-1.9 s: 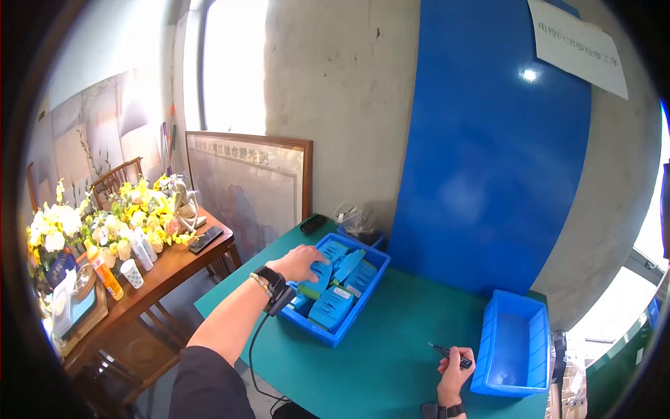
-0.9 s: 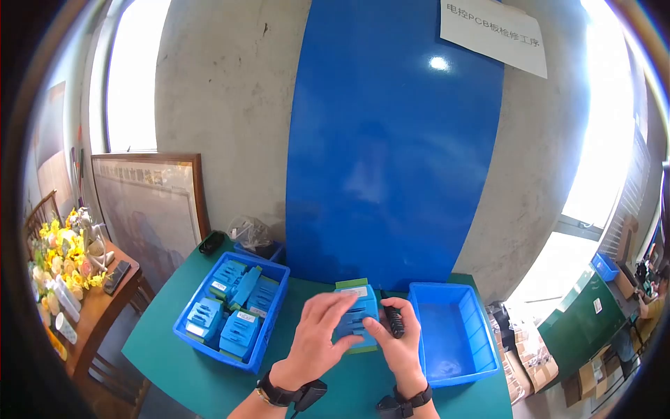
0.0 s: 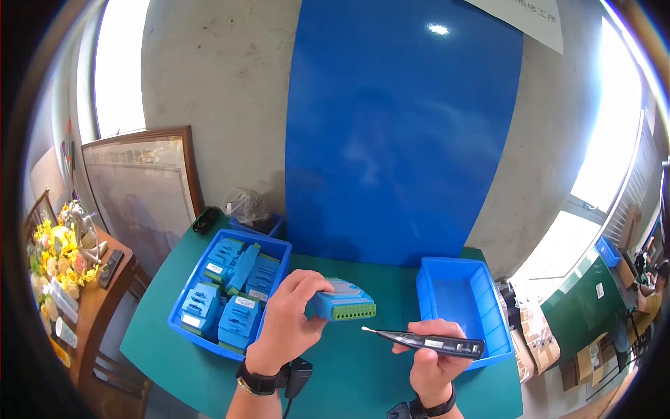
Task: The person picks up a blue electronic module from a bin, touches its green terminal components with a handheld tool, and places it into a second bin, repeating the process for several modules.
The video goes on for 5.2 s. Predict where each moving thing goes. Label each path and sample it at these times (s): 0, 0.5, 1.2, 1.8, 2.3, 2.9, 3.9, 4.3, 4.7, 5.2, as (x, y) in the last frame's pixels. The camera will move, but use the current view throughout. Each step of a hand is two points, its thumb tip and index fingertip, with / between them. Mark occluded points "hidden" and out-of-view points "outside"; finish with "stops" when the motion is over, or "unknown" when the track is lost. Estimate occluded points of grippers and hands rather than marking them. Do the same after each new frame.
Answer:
black handheld tester pen: (429, 341) (421, 351) (459, 332) (402, 364) (412, 355) (375, 358) (441, 338) (548, 244) (466, 296) (455, 293)
blue module with green terminals: (342, 300) (352, 305) (340, 281) (324, 289) (327, 292) (327, 288) (394, 319) (517, 237) (447, 296) (441, 290)
left hand: (318, 314)/(328, 292) (323, 317)/(337, 295) (341, 306)/(326, 282) (304, 274)/(320, 269) (299, 270)/(320, 273) (307, 277)/(358, 287) (402, 338)/(380, 303) (354, 312)/(340, 285) (331, 299)/(319, 285) (354, 310)/(339, 292)
right hand: (420, 357)/(415, 324) (393, 342)/(407, 335) (447, 322)/(453, 314) (376, 361)/(389, 351) (386, 350)/(401, 341) (345, 360)/(365, 342) (400, 356)/(432, 333) (522, 256)/(541, 242) (447, 306)/(465, 295) (438, 305)/(455, 293)

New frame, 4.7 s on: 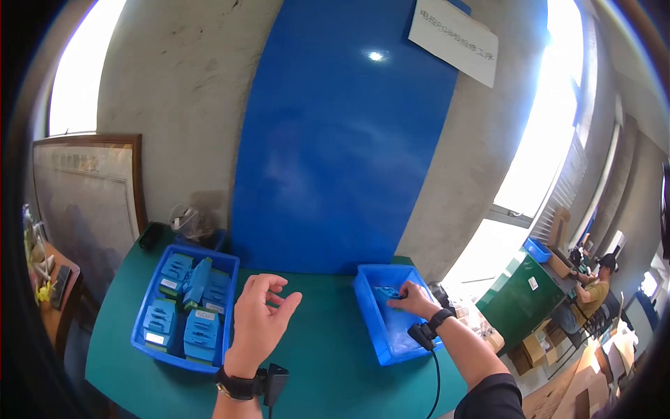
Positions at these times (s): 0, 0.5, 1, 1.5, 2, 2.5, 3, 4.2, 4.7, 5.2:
black handheld tester pen: (403, 294) (392, 294) (343, 334) (329, 343) (328, 344) (353, 342) (351, 339) (327, 364) (321, 373) (338, 349)
blue module with green terminals: (197, 282) (197, 282) (197, 282) (197, 282) (196, 264) (317, 329) (319, 334) (278, 325) (275, 324) (296, 326)
left hand: (298, 297)/(285, 286) (315, 308)/(299, 294) (287, 304)/(271, 290) (207, 289)/(180, 293) (197, 279)/(179, 267) (308, 335)/(300, 331) (299, 337)/(285, 326) (258, 322)/(267, 326) (256, 323)/(266, 324) (278, 331)/(286, 324)
right hand: (388, 304)/(402, 294) (379, 306)/(392, 294) (327, 328)/(331, 327) (315, 343)/(318, 338) (316, 345)/(317, 339) (338, 337)/(344, 333) (332, 335)/(334, 328) (317, 362)/(322, 354) (312, 373)/(315, 363) (316, 353)/(331, 341)

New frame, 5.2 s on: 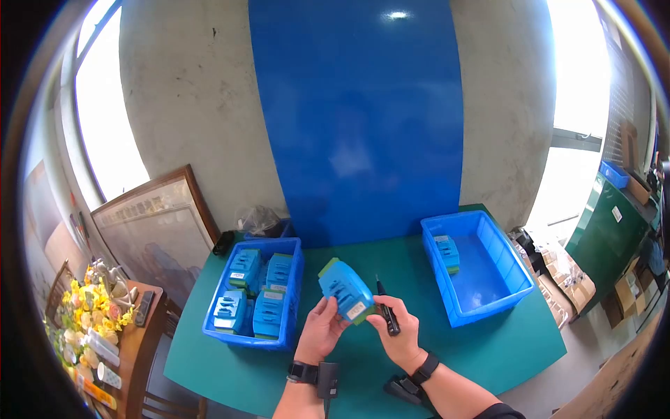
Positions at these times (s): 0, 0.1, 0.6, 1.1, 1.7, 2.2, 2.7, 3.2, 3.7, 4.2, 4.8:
black handheld tester pen: (387, 310) (389, 312) (387, 310) (395, 312) (390, 318) (391, 310) (404, 304) (392, 300) (424, 289) (506, 227) (487, 241)
blue module with green terminals: (347, 291) (355, 293) (332, 301) (341, 305) (346, 307) (352, 313) (349, 307) (347, 307) (377, 281) (479, 238) (469, 246)
left hand: (330, 298)/(341, 291) (339, 300)/(347, 292) (302, 294)/(336, 289) (306, 294)/(345, 290) (315, 295)/(350, 293) (323, 295)/(355, 296) (336, 305)/(345, 290) (334, 299)/(343, 299) (337, 303)/(355, 304) (346, 303)/(348, 306) (349, 303)/(352, 305)
right hand: (365, 316)/(380, 302) (367, 316)/(382, 304) (395, 303)/(388, 296) (401, 297)/(393, 306) (393, 305)/(387, 312) (392, 304)/(386, 303) (412, 291)/(401, 297) (378, 307)/(381, 292) (402, 290)/(415, 282) (489, 236)/(496, 227) (477, 251)/(485, 238)

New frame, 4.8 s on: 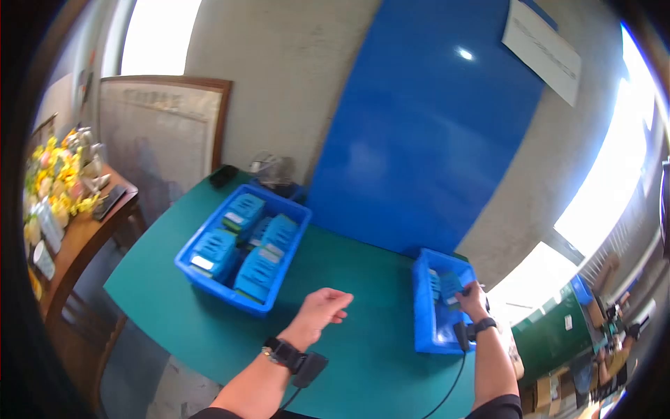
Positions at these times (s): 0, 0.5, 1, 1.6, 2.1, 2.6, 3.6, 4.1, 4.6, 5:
black handheld tester pen: (467, 291) (467, 276) (389, 318) (388, 326) (386, 338) (379, 346) (376, 346) (385, 346) (403, 343) (389, 348)
blue module with green terminals: (258, 272) (258, 272) (259, 264) (260, 253) (341, 298) (340, 300) (337, 299) (339, 299) (341, 297) (351, 308)
left hand: (350, 295)/(346, 298) (347, 294)/(344, 297) (330, 246)/(320, 243) (272, 243)/(259, 235) (332, 280)/(341, 286) (329, 282)/(337, 286) (333, 287)/(336, 288) (331, 286)/(337, 288) (349, 316)/(344, 287) (349, 321)/(352, 299)
right hand: (455, 296)/(466, 288) (455, 278)/(463, 267) (403, 315)/(388, 307) (378, 320)/(381, 317) (374, 335)/(387, 331) (368, 342)/(377, 335) (369, 339)/(369, 336) (381, 337)/(379, 334) (403, 331)/(398, 334) (374, 347)/(392, 342)

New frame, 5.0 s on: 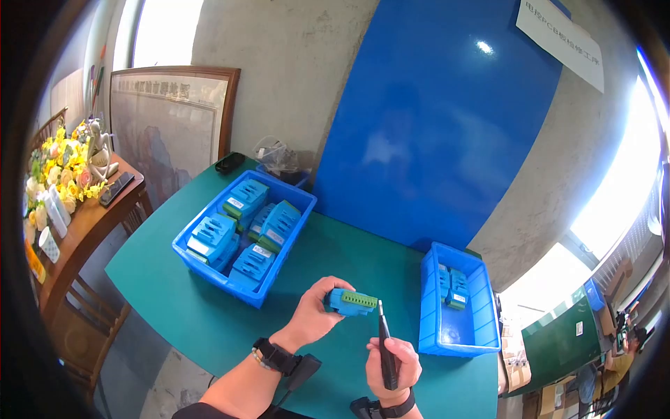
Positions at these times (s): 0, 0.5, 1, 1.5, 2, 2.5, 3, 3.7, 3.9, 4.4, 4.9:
black handheld tester pen: (386, 348) (400, 343) (399, 326) (407, 330) (379, 344) (384, 346) (389, 343) (404, 341) stops
blue module with green terminals: (350, 302) (345, 300) (362, 309) (357, 288) (345, 279) (347, 280) (348, 281) (354, 289) (367, 315) (373, 319) (372, 318)
left hand: (347, 316)/(351, 292) (343, 310)/(348, 289) (340, 315)/(365, 284) (351, 302)/(343, 271) (340, 296)/(330, 260) (342, 299)/(333, 260) (341, 299)/(334, 261) (345, 308)/(342, 268) (354, 326)/(360, 287) (358, 334)/(365, 295) (357, 333)/(365, 294)
right hand: (370, 345)/(389, 341) (391, 337)/(403, 330) (380, 324)/(390, 317) (386, 322)/(402, 313) (377, 338)/(366, 331) (383, 340)/(372, 332) (389, 333)/(376, 328) (413, 340)/(403, 324) (392, 342)/(406, 336) (397, 343)/(406, 337) (406, 342)/(409, 336)

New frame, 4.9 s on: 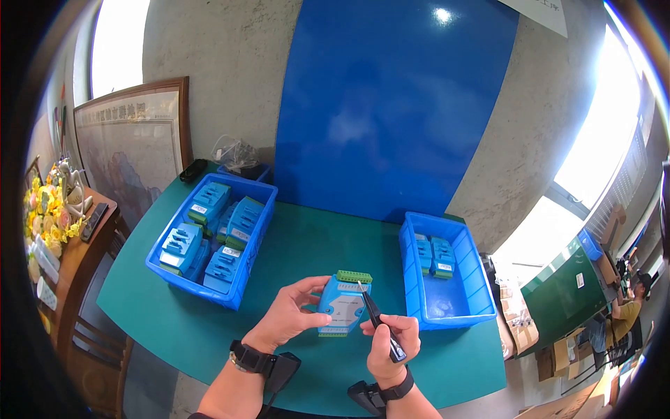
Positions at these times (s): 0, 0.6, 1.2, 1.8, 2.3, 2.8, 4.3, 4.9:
black handheld tester pen: (382, 326) (388, 325) (390, 321) (386, 300) (426, 312) (451, 278) (350, 300) (357, 301)
blue module with green terminals: (344, 303) (344, 303) (343, 301) (334, 295) (382, 304) (433, 291) stops
blue module with green terminals: (244, 222) (244, 222) (244, 222) (244, 222) (244, 222) (244, 222) (248, 211) (308, 285)
left hand: (330, 322)/(333, 279) (331, 322)/(333, 279) (330, 322)/(332, 279) (306, 283)/(328, 285) (316, 287)/(345, 302) (305, 279)/(312, 285) (257, 221)/(234, 212) (285, 256)/(314, 265)
right hand: (382, 324)/(385, 318) (389, 322)/(391, 316) (390, 320)/(393, 316) (362, 313)/(378, 296) (390, 329)/(417, 300) (440, 281)/(453, 278) (341, 297)/(343, 292) (348, 297)/(353, 290)

